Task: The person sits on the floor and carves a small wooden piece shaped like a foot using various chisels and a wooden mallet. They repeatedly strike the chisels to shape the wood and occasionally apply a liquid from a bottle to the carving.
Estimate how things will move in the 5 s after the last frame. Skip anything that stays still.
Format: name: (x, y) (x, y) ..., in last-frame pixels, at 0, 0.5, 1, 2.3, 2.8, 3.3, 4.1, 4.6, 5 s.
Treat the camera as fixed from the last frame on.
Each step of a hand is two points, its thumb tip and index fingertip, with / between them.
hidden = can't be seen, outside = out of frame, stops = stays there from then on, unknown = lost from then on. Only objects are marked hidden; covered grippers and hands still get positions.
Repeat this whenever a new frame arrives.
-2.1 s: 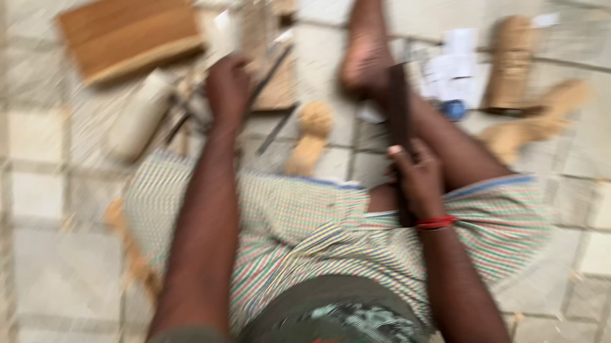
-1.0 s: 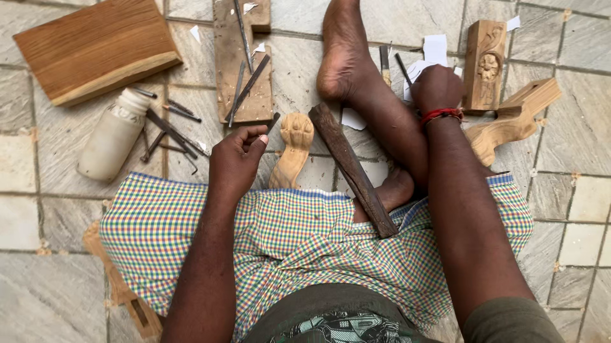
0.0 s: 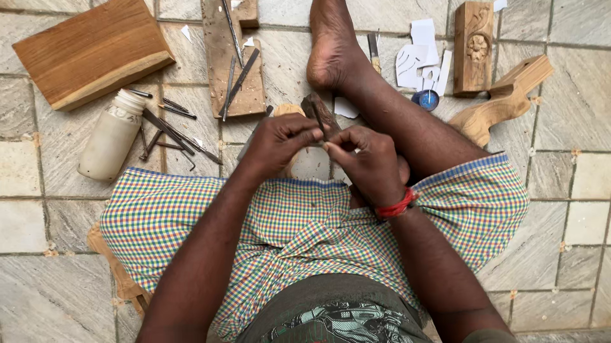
dark wooden mallet stick: (334, 133) (339, 145) (380, 118) (366, 108) (374, 107) (351, 112) (331, 107) (369, 110) (342, 110)
narrow dark metal gouge: (319, 121) (286, 90) (296, 99) (309, 126) (278, 105) (280, 106) (293, 116) (269, 103) (279, 110)
left hand: (319, 134)/(324, 126) (290, 102)/(288, 95) (297, 110)/(300, 101) (298, 125)/(307, 117) (285, 116)/(279, 105) (289, 117)/(281, 105) (293, 124)/(293, 113) (278, 112)/(280, 105) (281, 117)/(282, 109)
right hand: (327, 148)/(332, 144) (353, 187)/(369, 159) (381, 186)/(404, 149) (362, 187)/(389, 152) (370, 182)/(395, 149) (357, 193)/(380, 161) (357, 187)/(378, 146) (372, 179)/(396, 147) (356, 186)/(377, 149)

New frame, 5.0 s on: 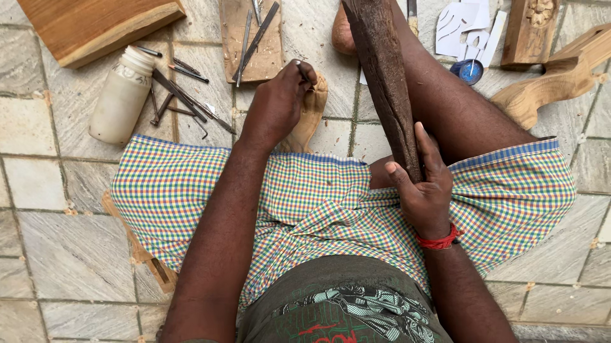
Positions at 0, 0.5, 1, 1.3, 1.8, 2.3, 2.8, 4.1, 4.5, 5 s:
dark wooden mallet stick: (387, 81) (325, 87) (354, 87) (316, 80) (371, 79) (371, 81) (378, 85) (329, 73) (328, 70) (404, 66)
narrow dark metal gouge: (305, 73) (309, 77) (313, 80) (307, 76) (296, 68) (300, 69) (283, 68) (308, 69) (299, 69) (286, 69)
left hand: (306, 82)/(308, 72) (305, 90)/(315, 73) (305, 88)/(314, 77) (302, 88)/(314, 72) (299, 74)/(303, 69) (300, 76)/(301, 71) (292, 75)/(288, 68) (308, 88)/(301, 68) (303, 80)/(301, 71) (289, 75)/(287, 69)
right hand: (387, 165)/(417, 125) (364, 171)/(378, 134) (370, 171)/(398, 144) (356, 166)/(375, 131) (377, 167)/(416, 128) (378, 169)/(415, 129) (382, 168)/(416, 131) (351, 163)/(375, 127) (362, 157)/(376, 116) (405, 140)/(429, 104)

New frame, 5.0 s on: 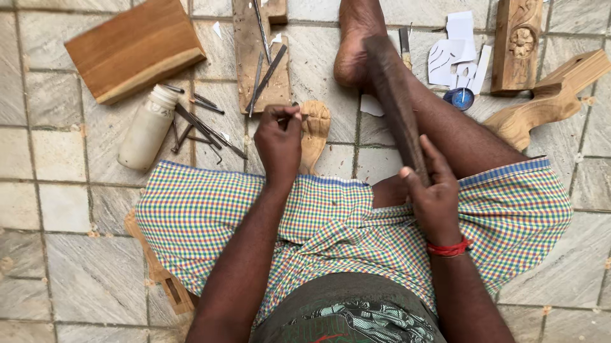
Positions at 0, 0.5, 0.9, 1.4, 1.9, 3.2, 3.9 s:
dark wooden mallet stick: (398, 110) (454, 19) (435, 24) (431, 38) stops
narrow dark metal gouge: (294, 111) (275, 123) (284, 123) (313, 152) (318, 157) (332, 160) (290, 115)
left hand: (297, 115)/(295, 111) (280, 122)/(271, 117) (291, 122)/(279, 116) (321, 155)/(309, 147) (318, 154)/(302, 156) (343, 158)/(339, 155) (295, 120)/(293, 117)
right hand: (404, 172)/(424, 140) (444, 61)/(472, 33) (435, 64)/(447, 48) (359, 154)/(351, 150) (354, 170)/(349, 152) (377, 152)/(366, 155) (369, 155)/(364, 148)

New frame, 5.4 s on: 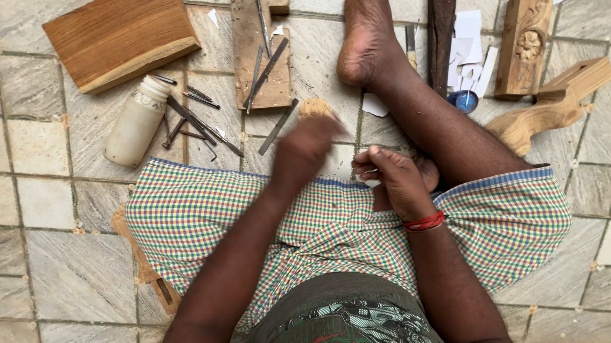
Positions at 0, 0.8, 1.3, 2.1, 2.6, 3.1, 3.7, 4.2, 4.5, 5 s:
dark wooden mallet stick: (440, 46) (440, 46) (440, 46) (446, 37) (443, 59) (377, 64) (495, 90) (381, 187) (403, 195) (393, 170)
narrow dark metal gouge: (366, 171) (357, 121) (356, 141) stops
flat wide steel chisel: (278, 127) (278, 127) (277, 126) (300, 81) (331, 68) (330, 74) (348, 154) (343, 146) stops
left hand: (333, 133)/(342, 130) (268, 127)/(264, 134) (281, 133)/(272, 127) (305, 94)/(300, 84) (331, 84)/(333, 71) (335, 94)/(332, 84) (344, 163)/(356, 160) (349, 150)/(345, 155) (344, 152)/(345, 154) (346, 155)/(344, 157)
right hand: (373, 151)/(358, 157) (359, 121)/(357, 112) (386, 112)/(388, 101) (435, 53)/(456, 40) (434, 78)/(464, 30) (411, 124)/(419, 69) (457, 167)/(479, 138) (417, 198)/(419, 174) (413, 186)/(427, 169) (414, 173)/(419, 157)

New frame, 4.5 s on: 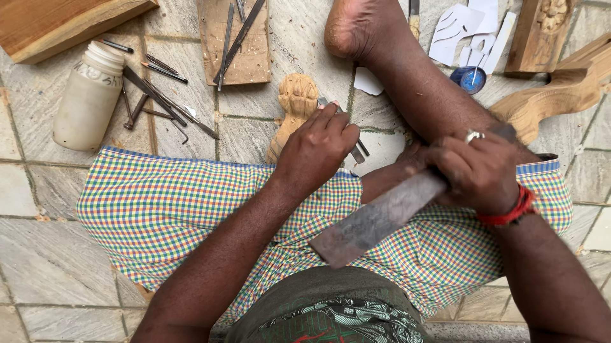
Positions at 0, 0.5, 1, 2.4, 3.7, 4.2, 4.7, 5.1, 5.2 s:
dark wooden mallet stick: (406, 198) (396, 167) (393, 166) (392, 175) (388, 183) (384, 162) (389, 170) (388, 151) (390, 174)
flat wide steel chisel: (342, 131) (339, 135) (336, 134) (338, 134) (339, 130) (337, 128) (337, 128) (332, 116) (338, 121)
left hand: (339, 133)/(340, 135) (341, 137)/(338, 139) (339, 135)/(334, 139) (337, 134)/(337, 136) (341, 133)/(340, 134) (340, 132)/(337, 133) (336, 131)/(337, 131) (333, 115)/(335, 119) (337, 118)/(341, 120)
right hand: (414, 175)/(431, 157) (415, 158)/(423, 143) (415, 160)/(418, 144) (413, 156)/(417, 141) (399, 147)/(420, 143) (409, 148)/(419, 136) (412, 144)/(418, 133) (410, 140)/(418, 128) (404, 137)/(421, 132)

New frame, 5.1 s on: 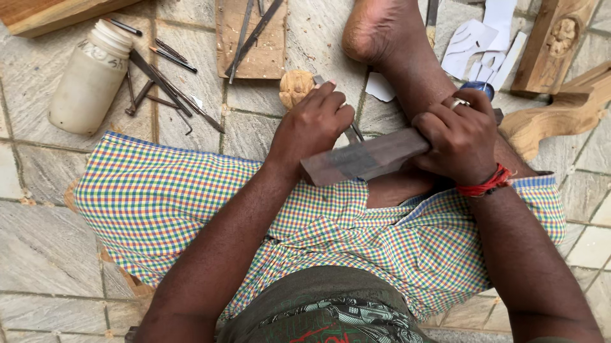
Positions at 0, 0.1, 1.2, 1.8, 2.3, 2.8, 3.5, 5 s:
dark wooden mallet stick: (393, 150) (396, 172) (407, 124) (492, 71) (500, 59) (499, 49) (500, 40) (455, 49)
flat wide steel chisel: (337, 111) (342, 117) (330, 92) (275, 42) outside outside outside outside
long thin metal chisel: (261, 7) (261, 7) (261, 7) (261, 7) (261, 7) (261, 7) (261, 7) outside
left hand: (338, 111)/(339, 115) (342, 114)/(346, 116) (322, 81)/(332, 87) (292, 46)/(284, 31) outside outside outside (327, 10)/outside
right hand: (413, 141)/(422, 130) (408, 137)/(426, 133) (421, 118)/(446, 116) (455, 112)/(475, 86) (484, 77)/(486, 67) (479, 84)/(484, 62) (472, 80)/(482, 57) (435, 114)/(441, 65)

